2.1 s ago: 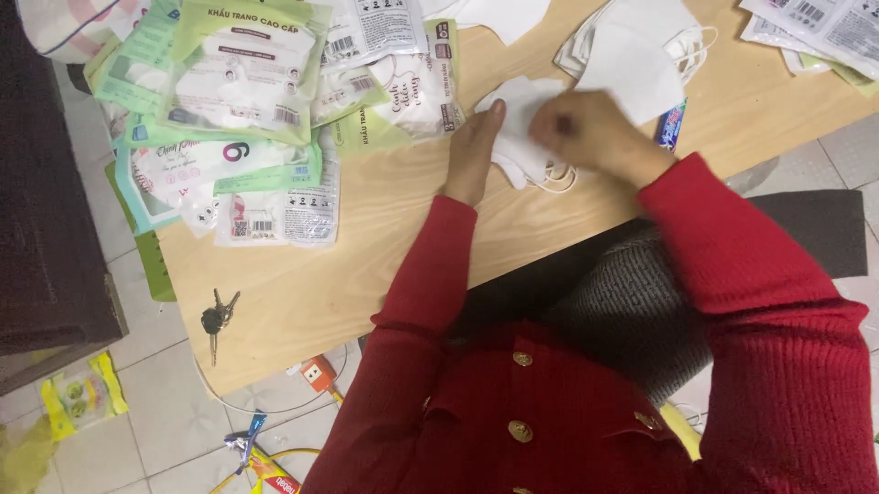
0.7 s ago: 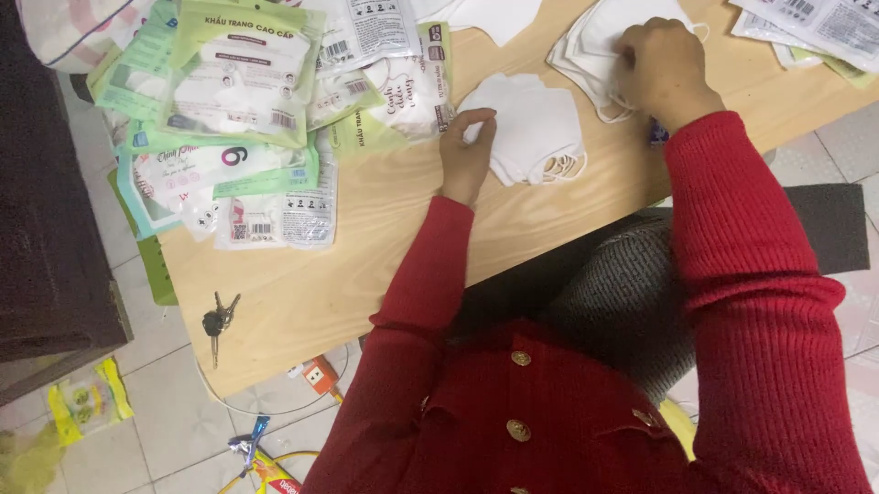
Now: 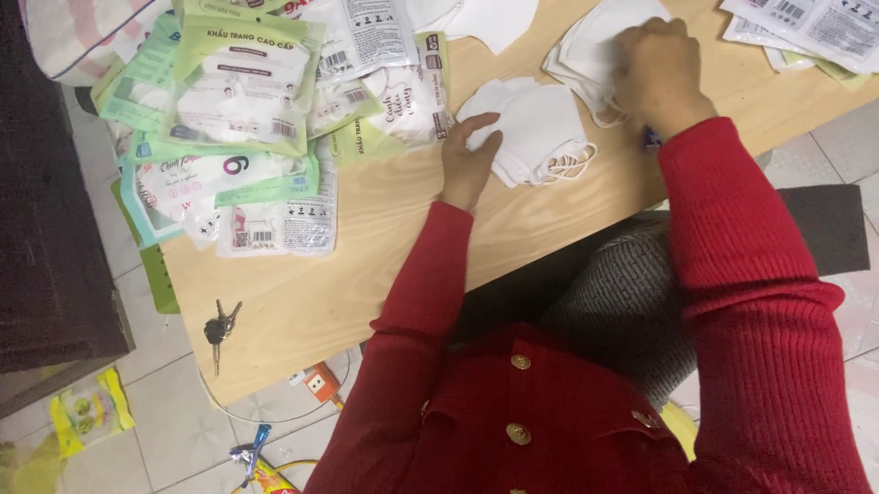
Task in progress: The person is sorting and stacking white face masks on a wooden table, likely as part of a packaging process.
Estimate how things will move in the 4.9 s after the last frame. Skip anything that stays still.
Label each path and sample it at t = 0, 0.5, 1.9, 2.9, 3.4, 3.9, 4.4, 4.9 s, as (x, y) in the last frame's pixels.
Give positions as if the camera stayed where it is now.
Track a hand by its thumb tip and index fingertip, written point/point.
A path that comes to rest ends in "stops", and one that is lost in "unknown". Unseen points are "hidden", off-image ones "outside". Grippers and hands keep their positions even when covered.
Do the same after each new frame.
white face mask: (604, 38) (538, 99) hidden hidden hidden hidden hidden hidden
left hand: (497, 137)/(497, 120) (496, 117)/(492, 123) (498, 124)/(495, 124) (498, 125)/(493, 122) (402, 107)/(419, 107) (255, 145)/(246, 141) (235, 145)/(248, 124) (261, 139)/(266, 134)
right hand: (627, 77)/(619, 53) (560, 118)/(552, 108) (538, 139)/(535, 120) (559, 107)/(553, 91) (461, 108)/(464, 106) outside/(251, 18) (212, 91)/(232, 108) outside/(300, 16)

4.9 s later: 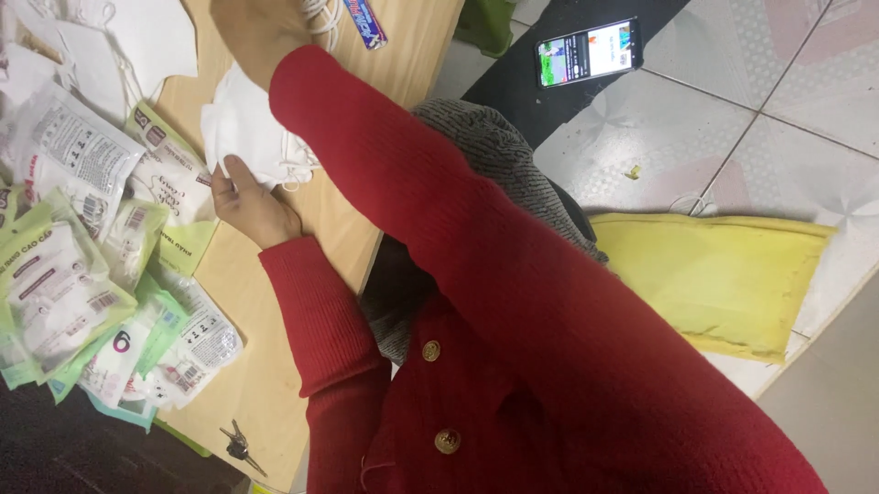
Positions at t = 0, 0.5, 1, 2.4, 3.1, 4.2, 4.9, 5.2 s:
white face mask: hidden hidden hidden (550, 63) (478, 158) hidden hidden hidden
white face mask: hidden hidden hidden hidden (546, 72) (474, 159) stops
white face mask: hidden hidden hidden hidden hidden (538, 90) (542, 72) (542, 69)
left hand: (229, 160)/(235, 155) (281, 163)/(258, 150) (413, 168)/(413, 169) (442, 171)/(436, 168) (441, 178)/(440, 156) (434, 166)/(445, 167) (447, 181)/(448, 165) (446, 181)/(447, 166)
right hand: (259, 12)/(264, 31) (315, 56)/(313, 57) (520, 98)/(516, 65) (572, 80)/(569, 76) (564, 122)/(561, 105) (495, 157)/(494, 151) (555, 121)/(555, 88) (552, 114)/(557, 89)

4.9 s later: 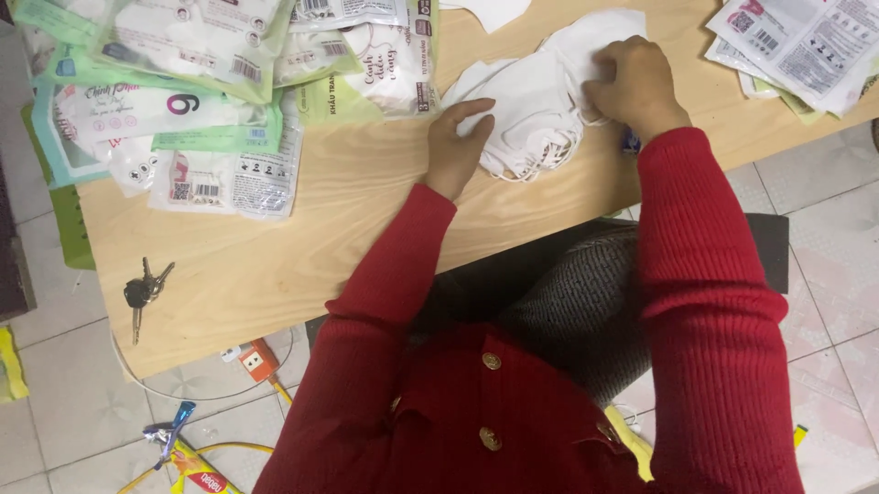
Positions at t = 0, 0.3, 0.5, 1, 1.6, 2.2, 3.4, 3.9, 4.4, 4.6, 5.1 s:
white face mask: (593, 41) (593, 39) (586, 44) (522, 95) (518, 101) hidden hidden hidden hidden hidden hidden
white face mask: hidden hidden hidden (599, 44) (599, 40) (515, 95) (524, 107) (524, 107) hidden hidden hidden
white face mask: hidden hidden hidden hidden hidden hidden (584, 43) (595, 50) (505, 99) (514, 101) (514, 101)
left hand: (488, 123)/(492, 108) (487, 124)/(490, 109) (487, 122)/(489, 107) (492, 106)/(493, 108) (482, 121)/(475, 122) (484, 102)/(489, 98) (481, 109)/(480, 97) (468, 105)/(466, 84) (473, 118)/(467, 86) (471, 113)/(474, 89) (470, 100)/(477, 92)
right hand: (596, 91)/(602, 59) (594, 84)/(603, 61) (598, 80)/(599, 71) (538, 122)/(545, 112) (623, 50)/(614, 46) (536, 127)/(537, 124) (596, 94)/(587, 80) (652, 6)/outside (537, 86)/(534, 71) (584, 91)/(590, 64) (627, 34)/(624, 22)

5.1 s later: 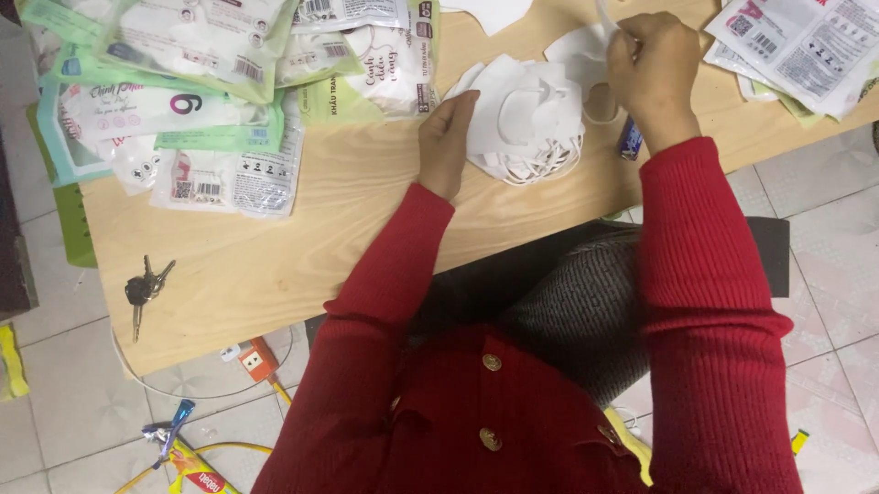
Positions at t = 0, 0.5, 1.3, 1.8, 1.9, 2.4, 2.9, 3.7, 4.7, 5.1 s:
stack of white face masks: (522, 123) (522, 123) (522, 123) (527, 84) (542, 70) (580, 50) stops
white face mask: (607, 34) (521, 86) hidden hidden hidden hidden hidden hidden hidden hidden
white face mask: (574, 52) (597, 39) (508, 82) (404, 66) (399, 66) (498, 125) (488, 144) hidden hidden hidden
bunch of white face masks: hidden hidden hidden hidden hidden hidden (490, 107) (512, 113) (516, 122) (516, 122)
left hand: (470, 103)/(478, 95) (475, 112)/(473, 104) (474, 107)/(471, 91) (369, 97)/(374, 88) (360, 97)/(367, 89) (459, 124)/(472, 94) (480, 103)/(472, 92) (477, 121)/(474, 90) (478, 124)/(483, 106) (474, 107)/(477, 106)
right hand: (625, 39)/(623, 27) (581, 89)/(585, 60) (513, 128)/(511, 108) (505, 142)/(492, 91) (531, 127)/(515, 80) (571, 66)/(569, 53) (494, 122)/(493, 107) (544, 93)/(546, 85) (611, 71)/(606, 52) (582, 80)/(573, 71)

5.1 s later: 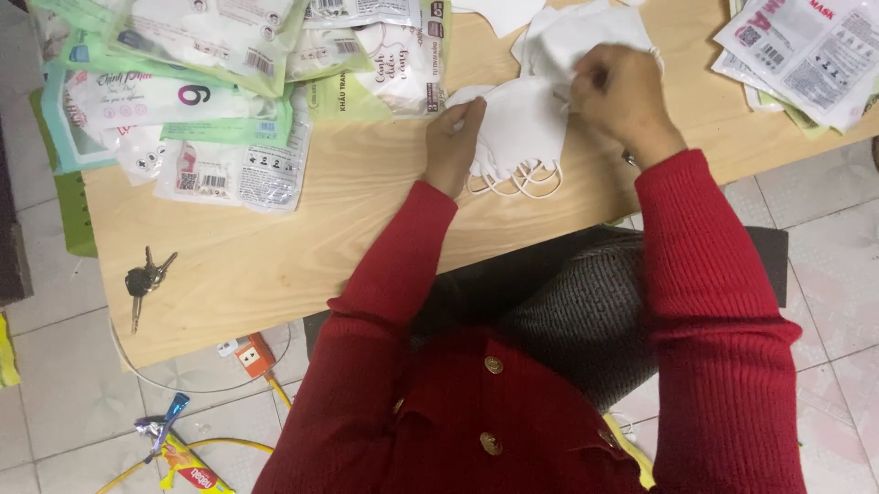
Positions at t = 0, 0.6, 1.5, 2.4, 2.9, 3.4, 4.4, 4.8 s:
bunch of white face masks: (519, 123) (519, 123) (519, 123) (501, 89) (508, 101) (507, 88) (480, 102) (447, 82)
left hand: (479, 105)/(482, 105) (479, 119)/(483, 105) (482, 121)/(487, 101) (473, 101)/(454, 58) (483, 101)/(491, 92) (483, 96)/(476, 55) (456, 96)/(454, 84) (409, 84)/(424, 70)
right hand: (589, 83)/(579, 73) (610, 73)/(606, 61) (601, 86)/(611, 62) (581, 105)/(596, 62) (627, 59)/(617, 47) (599, 74)/(610, 48) (515, 122)/(507, 103) (525, 120)/(531, 77)

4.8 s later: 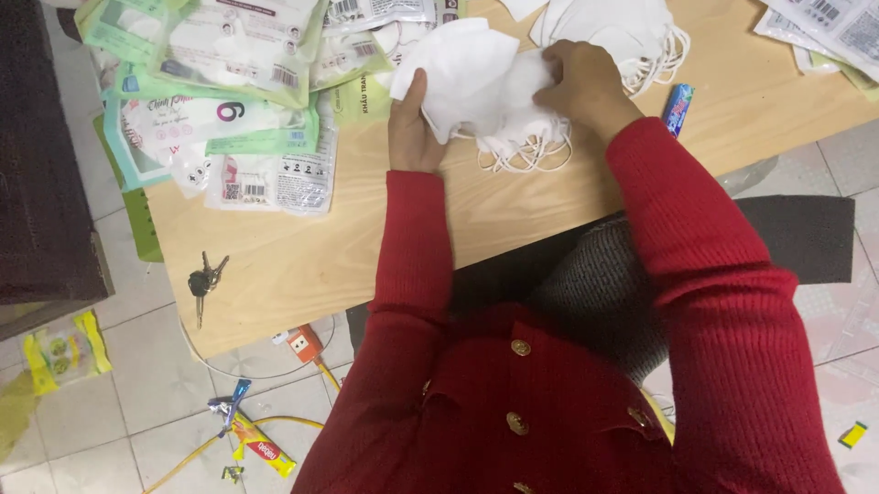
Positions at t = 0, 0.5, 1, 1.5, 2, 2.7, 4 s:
bunch of white face masks: (456, 71) (447, 72) (458, 72) (441, 71) (433, 65) (482, 80) (476, 83)
white face mask: (522, 93) (551, 51) (516, 52) (447, 53) hidden hidden hidden
white face mask: hidden hidden hidden (532, 89) (555, 54) (510, 58) hidden
left hand: (418, 78)/(433, 62) (408, 77)/(437, 64) (410, 72)/(448, 63) (411, 81)/(420, 62) (403, 80)/(412, 65) (451, 79)/(463, 68) (440, 76)/(458, 72)
right hand: (544, 102)/(548, 56) (595, 21)/(605, 21) (547, 42)/(559, 39) (549, 96)/(557, 37) (590, 34)/(591, 1) (553, 43)/(560, 20) outside

